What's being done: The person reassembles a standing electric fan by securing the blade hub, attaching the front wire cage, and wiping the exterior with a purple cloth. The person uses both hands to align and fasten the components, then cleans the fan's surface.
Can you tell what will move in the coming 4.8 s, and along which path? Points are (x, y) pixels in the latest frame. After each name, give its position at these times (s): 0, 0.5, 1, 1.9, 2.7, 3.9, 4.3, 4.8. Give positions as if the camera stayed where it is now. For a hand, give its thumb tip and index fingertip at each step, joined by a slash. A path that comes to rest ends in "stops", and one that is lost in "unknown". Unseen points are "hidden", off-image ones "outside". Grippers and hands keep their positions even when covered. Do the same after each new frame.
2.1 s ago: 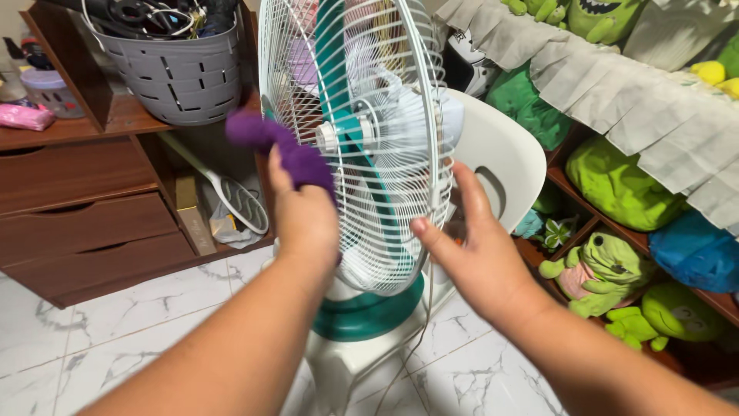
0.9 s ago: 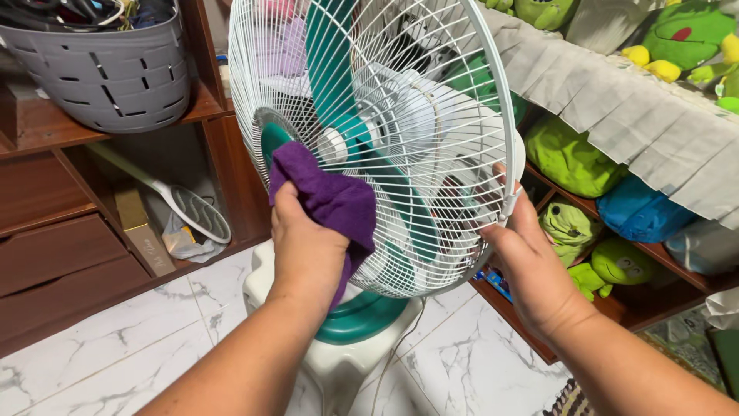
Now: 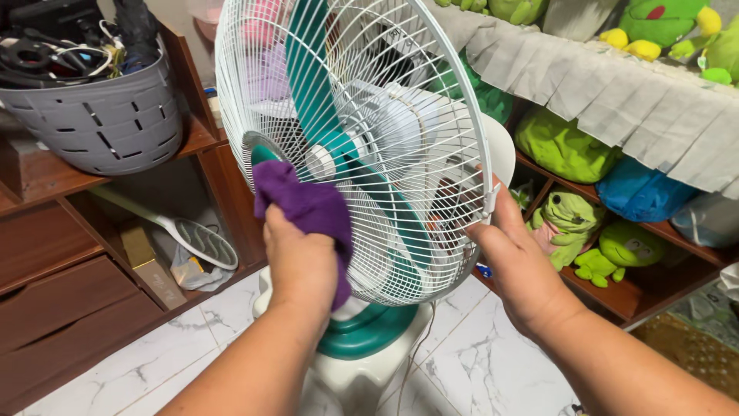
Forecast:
purple cloth: (307, 208) (340, 216) (291, 205) (302, 214) (480, 219) (314, 234) (398, 247) (343, 238)
left hand: (324, 220)/(285, 191) (387, 250)/(308, 203) (318, 223)/(297, 188) (322, 241)/(300, 200) (525, 276)/(467, 219) (328, 219)/(308, 212) (422, 249)/(379, 235) (346, 212)/(326, 200)
right hand: (468, 227)/(471, 171) (481, 222)/(483, 174) (437, 291)/(463, 242) (380, 263)/(366, 228) (535, 218)/(496, 209) (427, 196)/(414, 154) (448, 182)/(435, 141) (462, 194)/(436, 173)

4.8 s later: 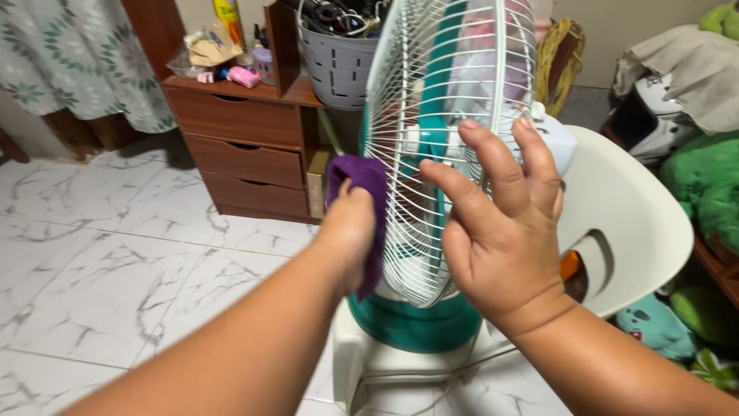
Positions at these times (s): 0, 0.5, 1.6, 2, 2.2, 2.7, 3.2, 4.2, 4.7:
purple cloth: (363, 202) (369, 212) (383, 246) (374, 180) (362, 160) (386, 198) (422, 178) (354, 214) (349, 172)
left hand: (369, 179)/(376, 169) (373, 206)/(372, 192) (403, 270)/(381, 234) (383, 195)/(383, 170) (371, 155)/(373, 144) (407, 238)/(371, 185) (423, 241)/(413, 158) (345, 183)/(353, 182) (363, 175)/(351, 159)
right hand: (461, 218)/(428, 175) (454, 218)/(425, 170) (459, 224)/(435, 178) (466, 231)/(445, 187) (456, 239)/(439, 180) (461, 231)/(451, 174) (460, 241)/(450, 182) (440, 239)/(427, 177) (445, 233)/(440, 182)

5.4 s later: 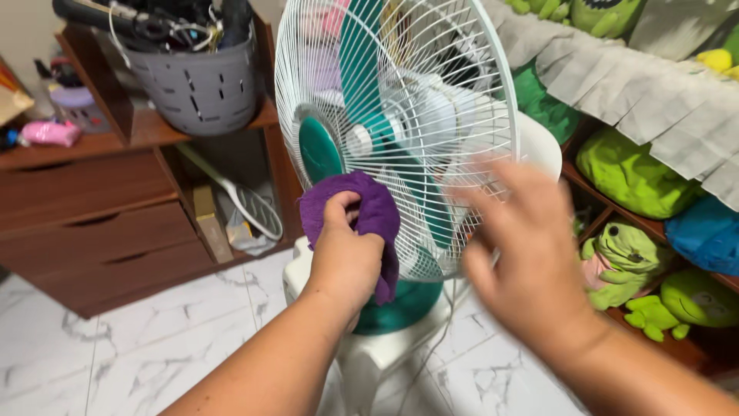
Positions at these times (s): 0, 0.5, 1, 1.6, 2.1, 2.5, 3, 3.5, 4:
purple cloth: (356, 214) (327, 192) (318, 213) (294, 126) (314, 127) (323, 144) (329, 143) (327, 147) (315, 154)
left hand: (374, 231)/(357, 194) (322, 215)/(347, 194) (286, 143)/(288, 107) (284, 122)/(307, 82) (288, 119)/(311, 77) (296, 74)/(303, 22) (323, 47)/outside (332, 49)/(350, 20) (337, 76)/(363, 26)
right hand: (482, 234)/(457, 189) (349, 219)/(371, 207) (358, 209)/(344, 200) (291, 126)/(300, 122) (299, 134)/(325, 111) (314, 152)/(349, 128) (325, 146)/(350, 132) (326, 131)/(350, 152) (328, 137)/(355, 147)

